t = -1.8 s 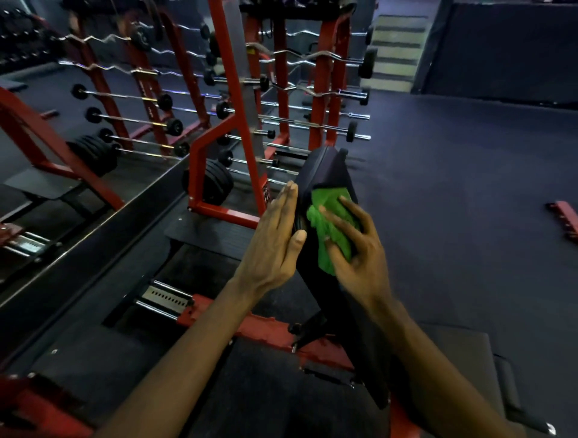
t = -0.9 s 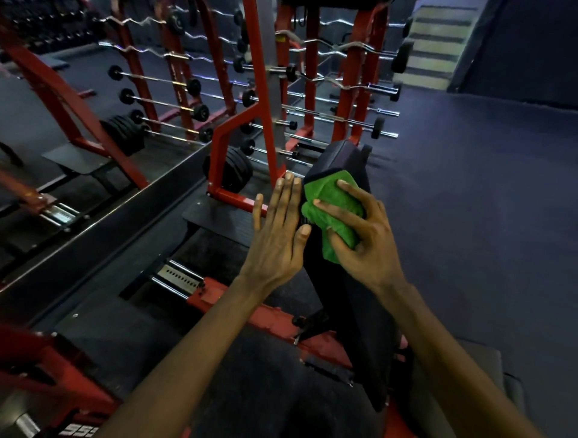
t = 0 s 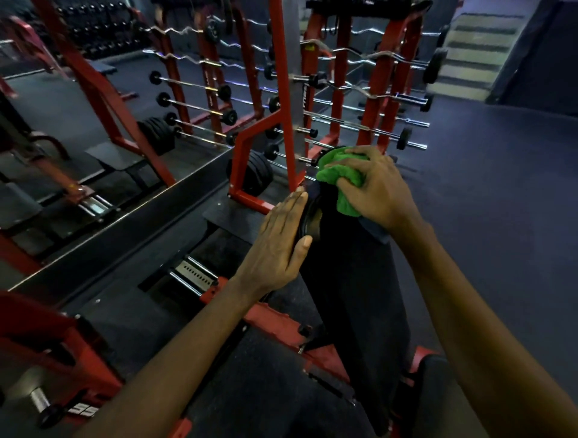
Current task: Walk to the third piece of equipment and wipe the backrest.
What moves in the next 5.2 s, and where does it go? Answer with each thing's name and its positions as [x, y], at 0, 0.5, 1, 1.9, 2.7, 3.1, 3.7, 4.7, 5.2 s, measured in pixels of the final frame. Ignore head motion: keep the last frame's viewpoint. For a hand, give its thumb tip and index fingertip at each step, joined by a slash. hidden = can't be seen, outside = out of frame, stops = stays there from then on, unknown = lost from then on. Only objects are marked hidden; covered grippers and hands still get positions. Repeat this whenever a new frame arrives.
green cleaning cloth: [342, 177] [329, 201] [308, 260] [309, 279] [308, 300] [317, 325] [329, 332] [345, 360] [342, 360]
left hand: [308, 233]/[301, 195] [283, 219]/[301, 195] [315, 194]/[340, 177] [324, 212]/[336, 219] [326, 242]/[337, 237] [330, 250]/[338, 240] [328, 288]/[345, 268] [335, 313]/[359, 293] [336, 321]/[364, 299]
right hand: [338, 179]/[327, 166] [330, 212]/[326, 187] [294, 273]/[296, 247] [297, 282]/[301, 261] [297, 303]/[312, 283] [308, 324]/[325, 306] [317, 324]/[342, 319] [344, 353]/[362, 349] [341, 356]/[361, 354]

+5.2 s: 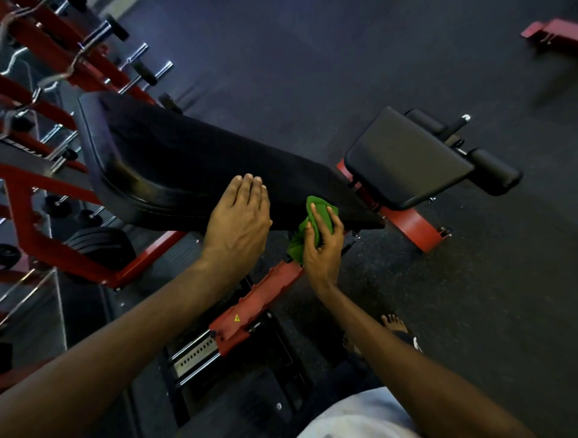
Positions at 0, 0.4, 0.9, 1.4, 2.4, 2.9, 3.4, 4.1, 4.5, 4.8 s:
green cleaning cloth: [313, 227] [325, 230] [327, 220] [335, 224] [344, 224] [357, 225] [364, 224] [369, 226] [371, 224] [374, 228]
left hand: [272, 213]/[262, 176] [294, 215]/[292, 182] [297, 216]/[292, 184] [309, 219]/[315, 190] [328, 222]/[333, 192] [342, 230]/[351, 197] [353, 228]/[349, 198] [366, 227]/[369, 203] stops
right hand: [310, 226]/[314, 206] [327, 222]/[331, 210] [327, 208]/[329, 203] [334, 216]/[338, 204] [341, 222]/[345, 207] [354, 221]/[358, 208] [363, 221]/[365, 210] [369, 223]/[370, 213] [375, 217]/[376, 211] [376, 222]/[378, 213]

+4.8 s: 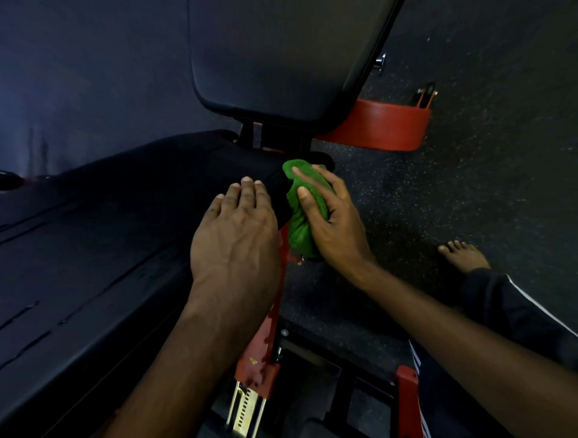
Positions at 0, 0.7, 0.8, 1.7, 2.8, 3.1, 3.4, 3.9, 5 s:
green cleaning cloth: [306, 204] [313, 191] [321, 181] [278, 204] [153, 310] [157, 302] [137, 304] outside hidden
left hand: [276, 221]/[260, 164] [281, 221]/[262, 161] [282, 222]/[261, 162] [276, 231]/[240, 158] [110, 393]/outside outside outside unknown
right hand: [301, 191]/[296, 170] [312, 169]/[306, 159] [316, 156]/[312, 150] [267, 204]/[252, 189] [118, 311]/[110, 274] [103, 295]/[111, 266] [93, 298]/[90, 272] outside unknown

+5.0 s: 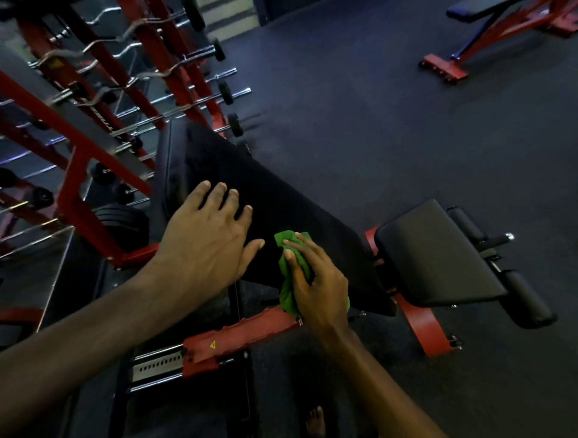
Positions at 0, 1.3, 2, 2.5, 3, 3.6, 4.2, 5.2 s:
green cleaning cloth: [298, 267] [184, 235] [165, 203] [147, 188] [147, 161] [138, 158] [177, 131] [209, 135]
left hand: [268, 234]/[255, 193] [169, 160]/[196, 146] [160, 130]/[188, 126] unknown
right hand: [291, 255]/[289, 241] [172, 217]/[171, 202] [111, 185]/[132, 179] [109, 172]/[135, 169] [109, 154]/[137, 147] [115, 152]/[138, 148] [147, 121]/[157, 114] [189, 112]/[188, 106]

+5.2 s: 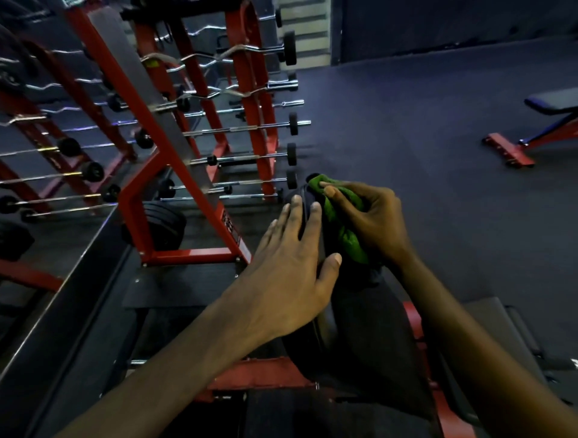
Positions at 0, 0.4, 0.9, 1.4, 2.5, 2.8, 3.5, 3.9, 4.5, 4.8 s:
green cleaning cloth: [341, 217] [347, 230] [351, 225] [362, 243] [375, 272] [365, 249] [378, 282] [380, 272] [379, 282] [393, 313]
left hand: [338, 251]/[316, 192] [337, 255]/[310, 192] [329, 251]/[303, 196] [349, 250]/[321, 193] [365, 249]/[335, 206] [366, 246]/[337, 205] [358, 247]/[336, 205] [351, 248]/[338, 203] stops
right hand: [332, 191]/[327, 181] [336, 210]/[332, 196] [339, 199]/[329, 189] [349, 230]/[340, 211] [363, 260]/[355, 239] [362, 234]/[353, 220] [369, 268]/[362, 251] [376, 262]/[368, 249] [372, 281]/[364, 261] [385, 306]/[379, 288]

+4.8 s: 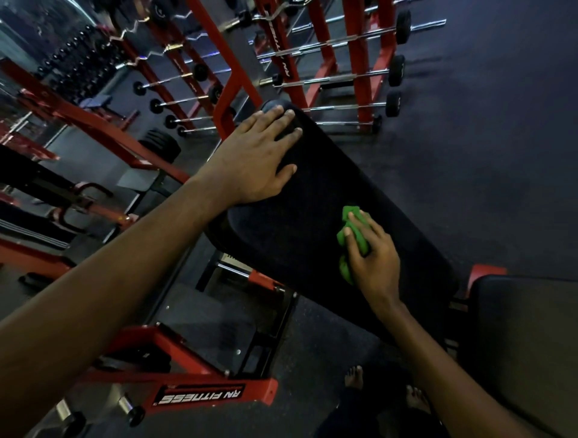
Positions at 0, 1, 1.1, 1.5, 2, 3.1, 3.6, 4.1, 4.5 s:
green cleaning cloth: [354, 240] [345, 191] [346, 185] [363, 209] [374, 211] [378, 221] [393, 227] [386, 222] [382, 263]
left hand: [295, 162]/[298, 121] [295, 162]/[298, 119] [296, 162]/[300, 121] [326, 170]/[326, 129] [343, 177]/[344, 149] [348, 186]/[348, 153] [349, 186]/[350, 151] [350, 186]/[349, 151] [354, 188]/[346, 157]
right hand: [346, 231]/[349, 215] [341, 171]/[342, 161] [344, 167]/[344, 157] [357, 200]/[363, 187] [367, 197]/[368, 183] [365, 217]/[372, 194] [389, 220]/[393, 210] [384, 217]/[386, 202] [370, 263]/[379, 239]

